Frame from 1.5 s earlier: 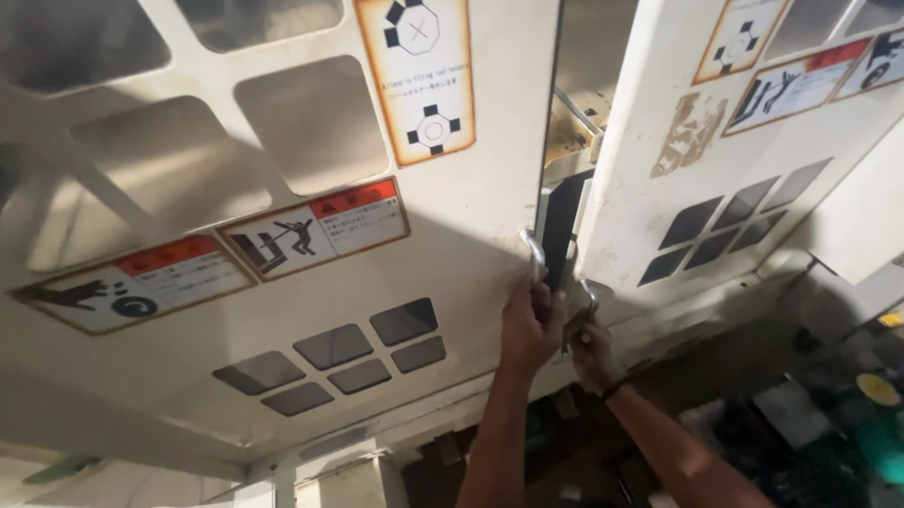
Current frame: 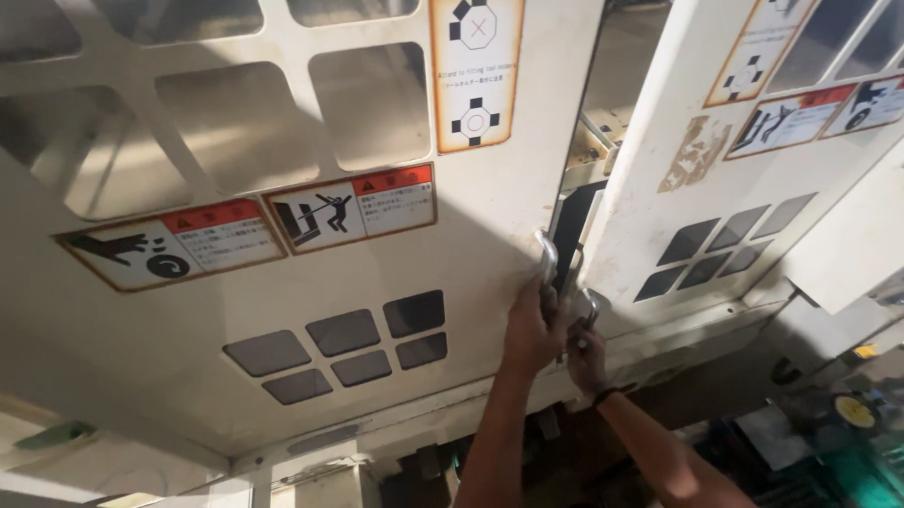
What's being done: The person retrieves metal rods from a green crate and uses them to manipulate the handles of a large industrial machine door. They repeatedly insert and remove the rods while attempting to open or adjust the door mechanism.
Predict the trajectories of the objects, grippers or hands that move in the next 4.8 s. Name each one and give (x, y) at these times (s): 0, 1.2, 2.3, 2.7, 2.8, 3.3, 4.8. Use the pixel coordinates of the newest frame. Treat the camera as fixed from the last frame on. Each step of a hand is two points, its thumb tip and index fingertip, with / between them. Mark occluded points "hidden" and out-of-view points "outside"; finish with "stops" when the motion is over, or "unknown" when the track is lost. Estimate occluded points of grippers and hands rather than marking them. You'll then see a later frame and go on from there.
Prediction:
cream sliding machine door with windows and warning labels: (311, 261) (320, 257) (318, 265) (317, 267) (318, 271) (329, 264) (328, 250)
right hand: (570, 334)/(568, 341) (578, 333)/(575, 333) (574, 333)/(574, 335) (574, 334)/(570, 336) (573, 333)/(569, 331) (575, 335)/(574, 332) (575, 327)/(573, 321)

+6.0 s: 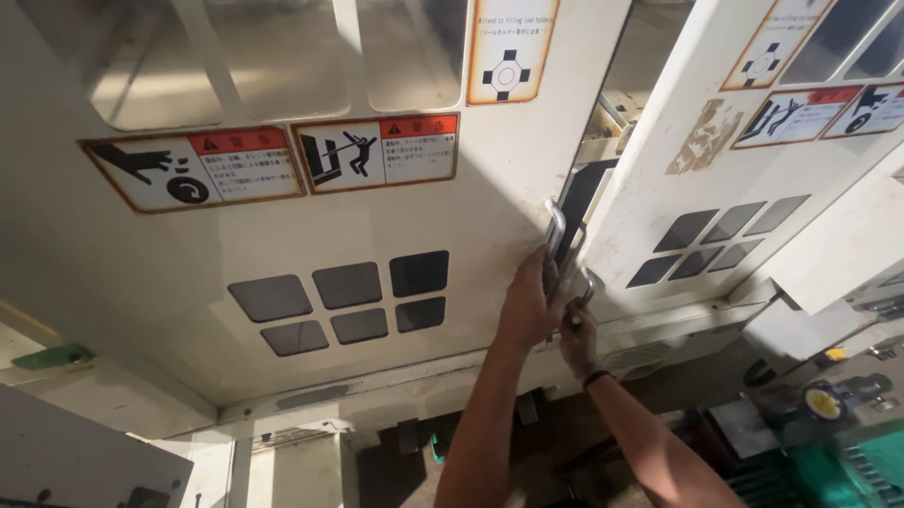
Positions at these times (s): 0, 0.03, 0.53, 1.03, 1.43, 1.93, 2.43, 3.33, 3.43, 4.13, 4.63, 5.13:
right hand: (563, 317)/(562, 314) (564, 317)/(562, 314) (565, 315)/(561, 312) (564, 316)/(559, 312) (568, 322)/(566, 319) (566, 319)/(561, 315) (564, 315)/(563, 319) (554, 321)/(550, 321) (554, 323)/(550, 322) stops

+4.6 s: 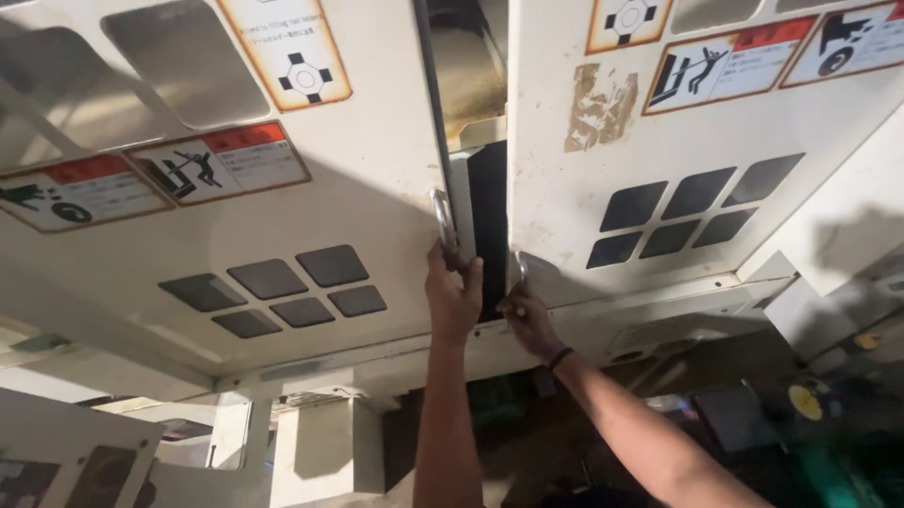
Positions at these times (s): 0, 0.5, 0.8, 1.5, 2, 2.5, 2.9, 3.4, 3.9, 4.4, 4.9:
cream sliding machine door with windows and warning labels: (219, 223) (224, 227) (219, 223) (232, 222) (234, 217) (243, 217) (259, 219) stops
left hand: (476, 261)/(445, 239) (474, 266)/(448, 240) (465, 267)/(445, 234) (462, 260)/(449, 247) (454, 255)/(440, 247) (449, 256)/(434, 247) stops

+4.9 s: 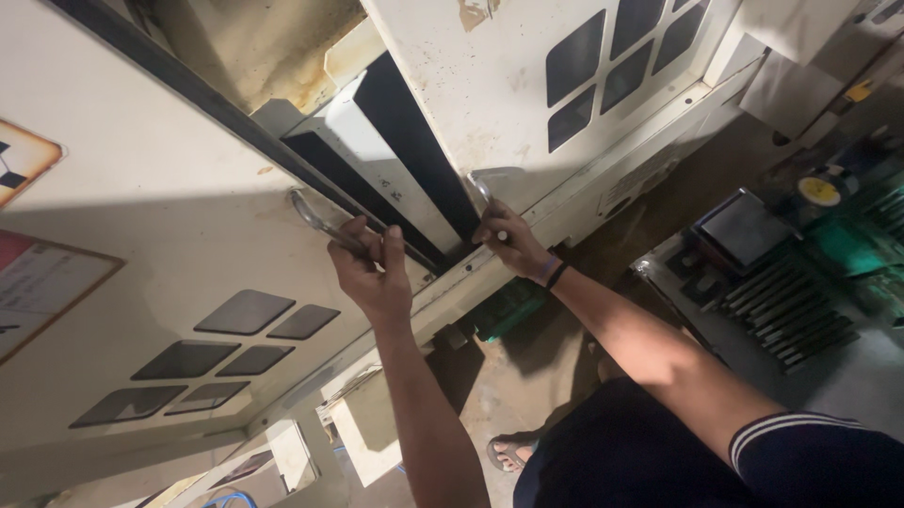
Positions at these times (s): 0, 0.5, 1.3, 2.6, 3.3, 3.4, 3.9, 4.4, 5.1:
short metal rod: (500, 236) (499, 235) (499, 235) (500, 236) (497, 245) (497, 248) (507, 256) (498, 256) (491, 245)
left hand: (394, 230)/(365, 223) (393, 230)/(364, 222) (394, 230)/(362, 222) (394, 232)/(360, 224) (392, 234)/(359, 229) (390, 235)/(358, 231) (386, 230)/(366, 244) (381, 233)/(360, 241) (381, 230)/(345, 226)
right hand: (481, 236)/(480, 241) (480, 235)/(478, 241) (480, 235)/(479, 240) (480, 236)/(481, 240) (483, 235)/(481, 240) (483, 236)/(481, 241) (496, 236)/(498, 235) (488, 240)/(482, 246) (483, 229)/(482, 229)

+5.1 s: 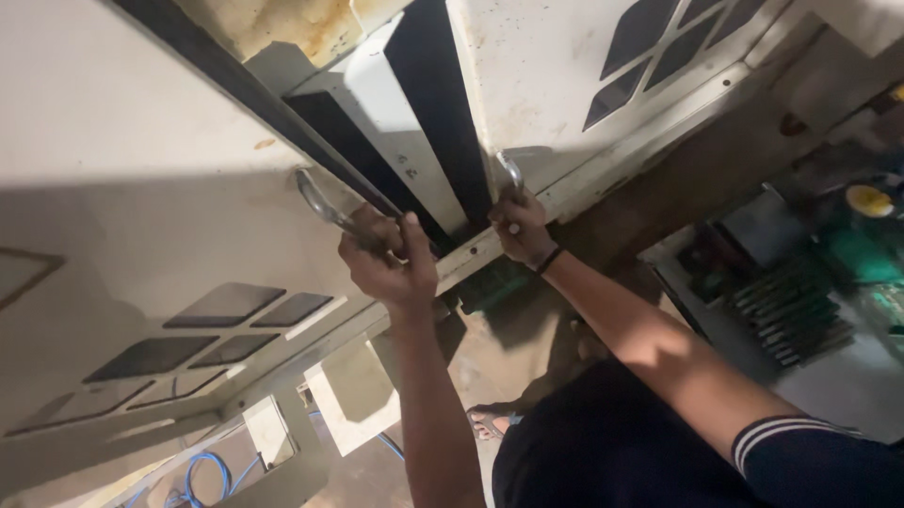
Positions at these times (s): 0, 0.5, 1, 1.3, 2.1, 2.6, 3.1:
cream sliding machine door with windows and warning labels: (113, 279) (121, 284) (126, 295) (122, 294) (116, 303) (116, 299) (107, 296)
short metal rod: (511, 227) (515, 215) (519, 207) (520, 195) (523, 193) (529, 196) (531, 203)
left hand: (409, 219)/(367, 212) (421, 218)/(376, 201) (422, 218)/(382, 204) (416, 202)/(394, 209) (419, 201)/(396, 210) (420, 199)/(399, 209) (394, 213)/(372, 220)

